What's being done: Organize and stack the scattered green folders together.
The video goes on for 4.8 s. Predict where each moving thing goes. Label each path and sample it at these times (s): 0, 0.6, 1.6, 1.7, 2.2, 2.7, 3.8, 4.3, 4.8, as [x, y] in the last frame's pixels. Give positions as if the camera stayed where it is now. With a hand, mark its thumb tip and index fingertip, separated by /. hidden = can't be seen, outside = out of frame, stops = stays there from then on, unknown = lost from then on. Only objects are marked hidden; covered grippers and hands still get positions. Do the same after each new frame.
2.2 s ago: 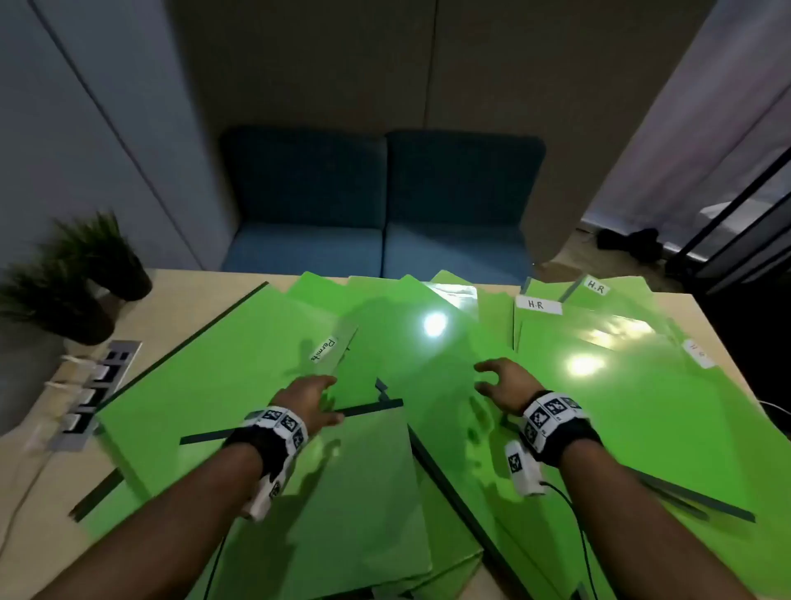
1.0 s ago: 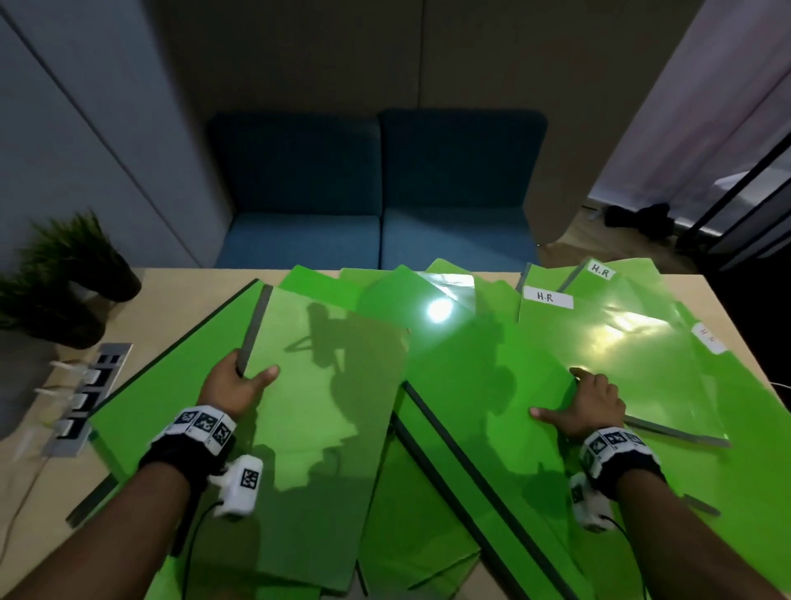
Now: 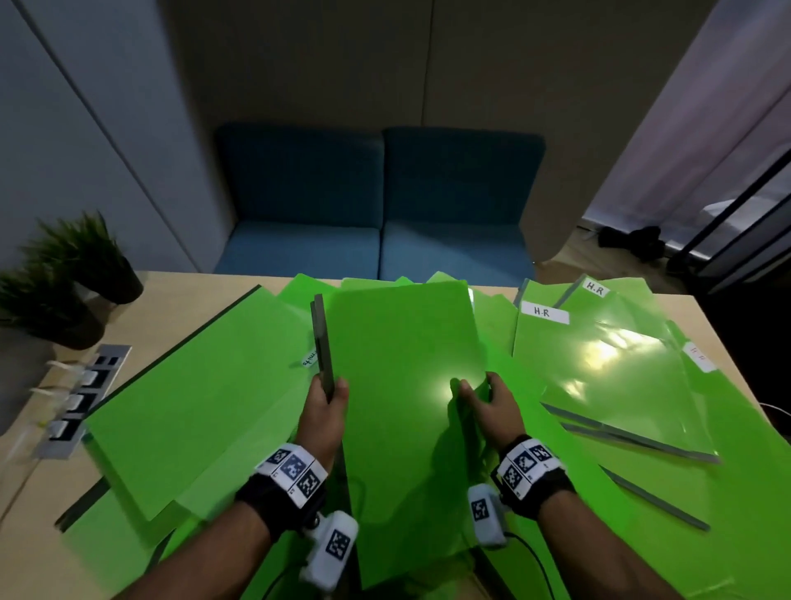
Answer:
bright green folder with black spine: [405, 427] [580, 435] [575, 430] [569, 426] [556, 431] [570, 424] [445, 448] [441, 468] [447, 467]
green folder with dark spine: hidden [460, 439] [469, 432] [465, 427] [463, 416] [478, 417] hidden hidden hidden
glossy green folder with grey spine: [423, 329] [423, 329] [423, 329] [423, 329] [423, 329] [447, 289] hidden hidden hidden
left hand: [341, 374]/[340, 372] [436, 429]/[371, 419] [415, 410]/[395, 397] [417, 416]/[402, 404] [428, 412]/[421, 389] [435, 374]/[395, 370] [393, 388]/[356, 378] [418, 356]/[384, 312] [518, 366]/[480, 324]
right hand: [457, 382]/[487, 372] [637, 398]/[667, 403] [629, 385]/[652, 390] [620, 383]/[641, 390] [604, 382]/[635, 387] [628, 374]/[657, 381] [511, 398]/[519, 403] [492, 417]/[504, 415] [484, 412]/[493, 405]

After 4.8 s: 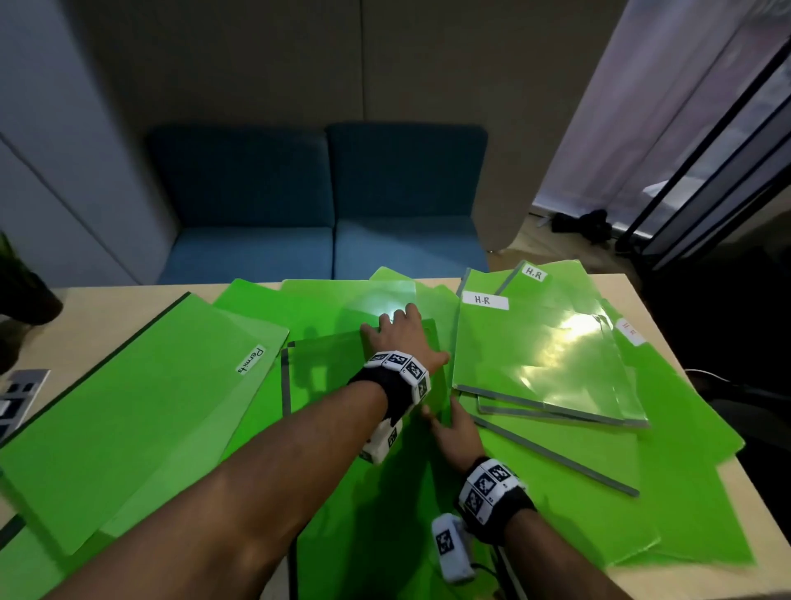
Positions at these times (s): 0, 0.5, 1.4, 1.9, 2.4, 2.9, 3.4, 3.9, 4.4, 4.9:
bright green folder with black spine: [377, 464] [373, 467] [394, 432] [380, 440] [378, 434] [369, 439] hidden hidden hidden hidden
light green folder with dark spine: [126, 418] [126, 418] [140, 417] [172, 427] [191, 430] [174, 339] [335, 429] [365, 444] stops
green folder labelled Permits: [204, 427] [204, 427] [204, 427] [194, 414] [212, 394] [208, 325] [371, 412] [398, 416] stops
dark green folder with teal spine: hidden hidden hidden [47, 437] [47, 437] [47, 437] [47, 437] [47, 437] [143, 416] [216, 490]
plain bright green folder: hidden hidden [151, 511] [151, 511] [151, 511] [151, 511] [151, 511] [151, 511] [151, 511] [197, 511]
left hand: [450, 356]/[413, 317] [413, 343]/[387, 302] [200, 476]/[171, 446] [136, 435]/[83, 421] [163, 420]/[104, 407] [100, 341]/[87, 339] [286, 411]/[271, 405] [314, 437]/[299, 412] [161, 455]/[131, 426] [183, 481]/[128, 448]
right hand: [415, 405]/[433, 396] [416, 424]/[432, 397] [444, 366]/[471, 368] [424, 383]/[447, 388] [424, 384]/[448, 387] [422, 379]/[446, 385] [428, 375]/[446, 388] [427, 378]/[450, 390] [417, 376]/[447, 388] [420, 380]/[448, 385]

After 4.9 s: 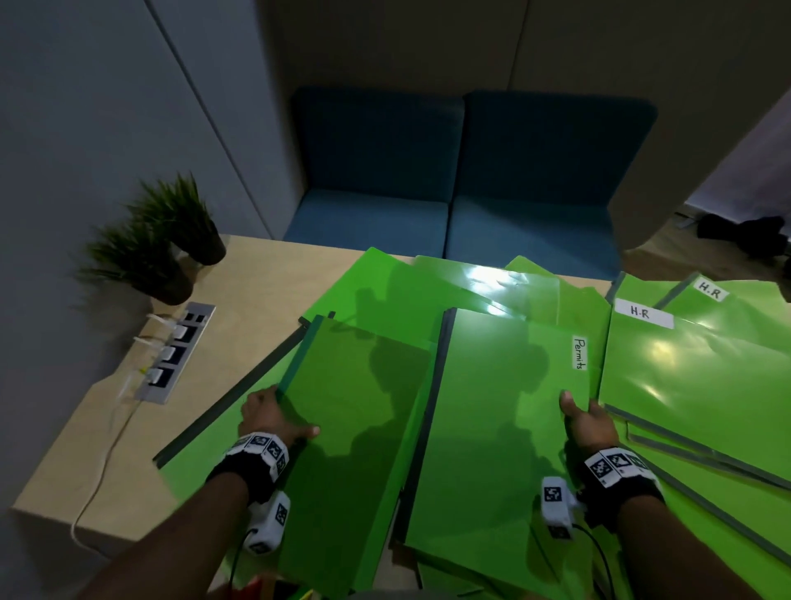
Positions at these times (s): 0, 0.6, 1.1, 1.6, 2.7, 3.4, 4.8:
green folder labelled Permits: [550, 427] [545, 429] [556, 412] hidden hidden hidden hidden
dark green folder with teal spine: [340, 445] [309, 405] [456, 432] [512, 452] [502, 453] [503, 450] [500, 560]
plain bright green folder: [389, 489] [314, 547] [488, 584] [515, 592] hidden hidden hidden
bright green folder with grey spine: hidden hidden hidden hidden [287, 354] [294, 443] [473, 395]
pale green folder with black spine: [210, 452] [210, 452] [210, 452] [210, 452] [210, 452] [368, 443] [555, 353]
left hand: [318, 432]/[274, 390] [272, 358]/[257, 360] [413, 377]/[392, 367] [455, 403]/[426, 378] [213, 333]/[211, 322] [259, 407]/[227, 405] [421, 370]/[409, 359]

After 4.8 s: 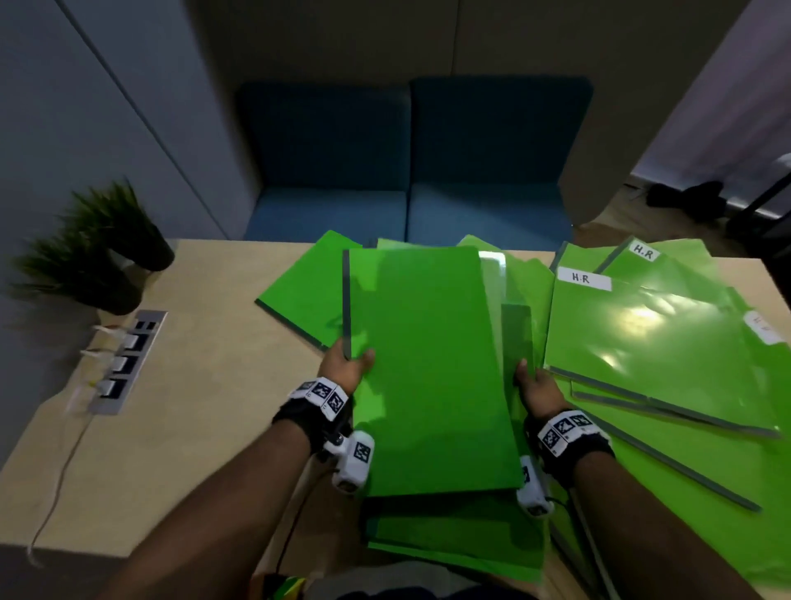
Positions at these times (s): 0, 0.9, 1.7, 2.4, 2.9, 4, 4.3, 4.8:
bright green folder with grey spine: [426, 371] [457, 433] [458, 430] [455, 426] [480, 409] [657, 463] [599, 456] [579, 436]
pale green folder with black spine: [494, 322] [522, 303] hidden hidden hidden hidden hidden hidden
vivid green folder with grey spine: [311, 294] [311, 294] [371, 283] [271, 260] [245, 321] [472, 431] [447, 351] [527, 405]
left hand: [374, 352]/[363, 344] [443, 289]/[436, 263] [356, 313]/[328, 298] [239, 307]/[212, 314] [183, 336]/[182, 346] [393, 370]/[380, 363] [356, 325]/[353, 323] [413, 344]/[401, 343]
right hand: [518, 352]/[530, 369] [500, 362]/[521, 371] [509, 357]/[523, 367] [504, 363]/[506, 370] [546, 344]/[546, 350] [741, 417]/[755, 427] [670, 395]/[679, 402] [580, 353]/[580, 367]

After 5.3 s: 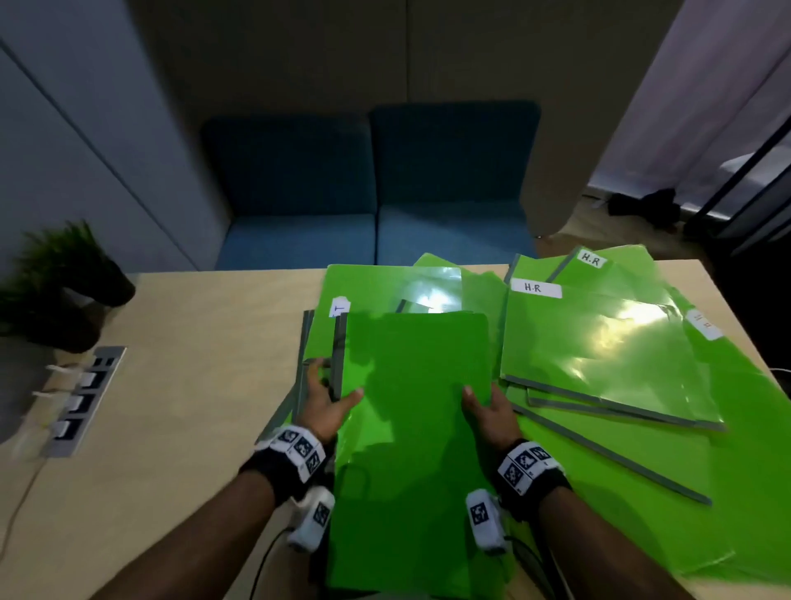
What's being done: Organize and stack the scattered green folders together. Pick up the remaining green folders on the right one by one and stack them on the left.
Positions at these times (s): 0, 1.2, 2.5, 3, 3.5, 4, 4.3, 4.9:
vivid green folder with grey spine: [412, 452] [390, 455] [257, 472] [255, 473] [254, 474] [256, 475] [255, 474] [262, 474]
green folder labelled H.R: [602, 353] [602, 353] [563, 358] [473, 399] [391, 425] [358, 424] stops
translucent green folder with grey spine: hidden hidden hidden [565, 378] [565, 378] [496, 399] [460, 435] [392, 423]
left hand: [362, 388]/[325, 357] [324, 321]/[291, 307] [207, 446]/[173, 477] [210, 450]/[186, 478] [211, 446]/[188, 493] [206, 445]/[185, 495] [208, 443]/[181, 474] [206, 447]/[166, 484]
right hand: [460, 382]/[485, 375] [436, 409]/[466, 391] [528, 403]/[554, 380] [489, 387]/[496, 369] [495, 415]/[521, 370] [502, 386]/[521, 357] [497, 408]/[538, 371] [465, 385]/[505, 361]

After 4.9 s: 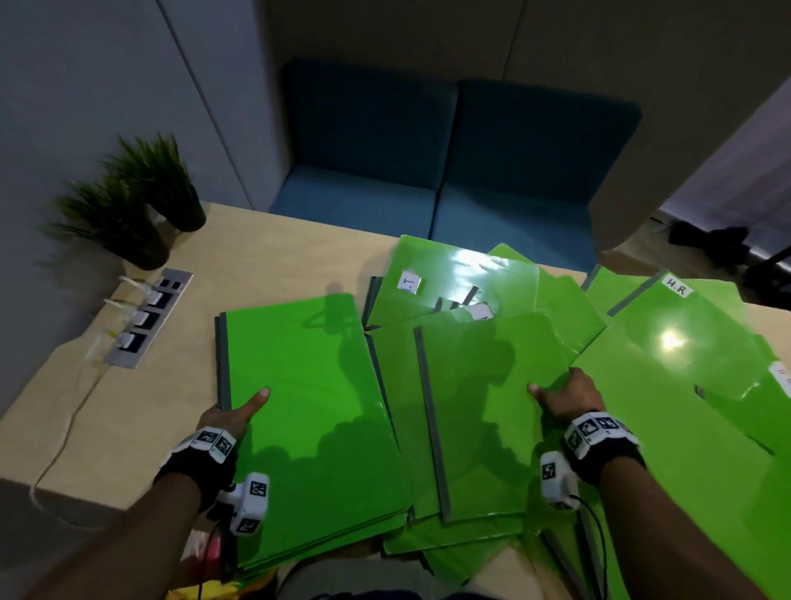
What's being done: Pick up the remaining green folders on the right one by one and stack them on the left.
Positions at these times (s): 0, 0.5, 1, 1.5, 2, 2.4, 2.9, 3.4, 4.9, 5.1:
vivid green folder with grey spine: [311, 427] [306, 429] [305, 432] [285, 326] [260, 322] [248, 327] [226, 315] stops
green folder labelled H.R: [398, 414] [439, 419] [460, 335] hidden hidden hidden hidden hidden hidden hidden
translucent green folder with grey spine: [494, 414] [435, 416] [443, 339] [256, 448] [257, 447] [245, 453] [239, 427] [241, 429] [237, 427] [232, 426]
translucent green folder with grey spine: [451, 532] [451, 532] [451, 532] [451, 532] [449, 455] [440, 432] [450, 426] [433, 423] [412, 404] [398, 411]
left hand: [267, 390]/[220, 416] [263, 397]/[213, 420] [262, 396]/[213, 418] [255, 398]/[235, 410] [241, 410]/[220, 410] [219, 420]/[195, 414] [215, 400]/[189, 399] [216, 404]/[178, 414] stops
right hand: [529, 387]/[573, 373] [478, 368]/[517, 356] [507, 297]/[522, 291] [352, 394]/[379, 369] [455, 381]/[491, 363] [472, 382]/[496, 348] [495, 368]/[535, 352] [480, 370]/[523, 359] [470, 369]/[500, 363] [446, 387]/[493, 362]

